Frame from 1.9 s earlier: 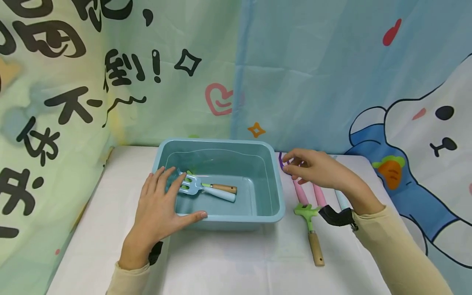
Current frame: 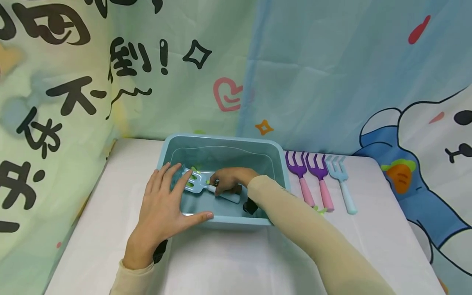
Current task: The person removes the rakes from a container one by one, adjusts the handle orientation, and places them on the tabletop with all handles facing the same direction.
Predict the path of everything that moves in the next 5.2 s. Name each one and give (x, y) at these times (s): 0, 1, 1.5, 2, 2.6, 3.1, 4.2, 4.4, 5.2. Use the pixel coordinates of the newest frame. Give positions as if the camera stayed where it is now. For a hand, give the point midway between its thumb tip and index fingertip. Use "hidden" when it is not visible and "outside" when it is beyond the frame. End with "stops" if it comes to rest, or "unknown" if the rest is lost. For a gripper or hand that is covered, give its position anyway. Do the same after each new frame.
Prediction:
light blue plastic rake: (209, 187) (210, 187) (216, 178) (238, 164) (289, 171) (332, 197) (354, 250) (354, 250) (348, 250)
right hand: (230, 190) (230, 186) (236, 180) (256, 166) (301, 175) (338, 197) (358, 245) (356, 245) (358, 237)

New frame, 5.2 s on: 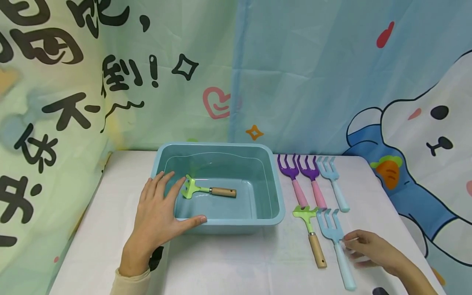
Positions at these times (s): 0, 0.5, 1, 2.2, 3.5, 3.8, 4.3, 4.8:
green rake with wooden handle: (208, 190) (208, 190) (208, 190) (209, 190) (209, 194) (207, 186) (217, 172) (265, 173)
right hand: (350, 234) (316, 179) (260, 166) (233, 189) (232, 194) (230, 188) (240, 177) (285, 179)

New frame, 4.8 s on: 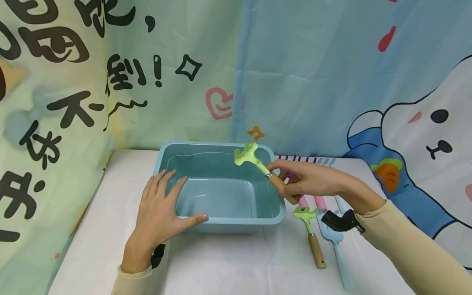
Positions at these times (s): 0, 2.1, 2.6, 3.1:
green rake with wooden handle: (267, 173) hidden hidden (358, 239)

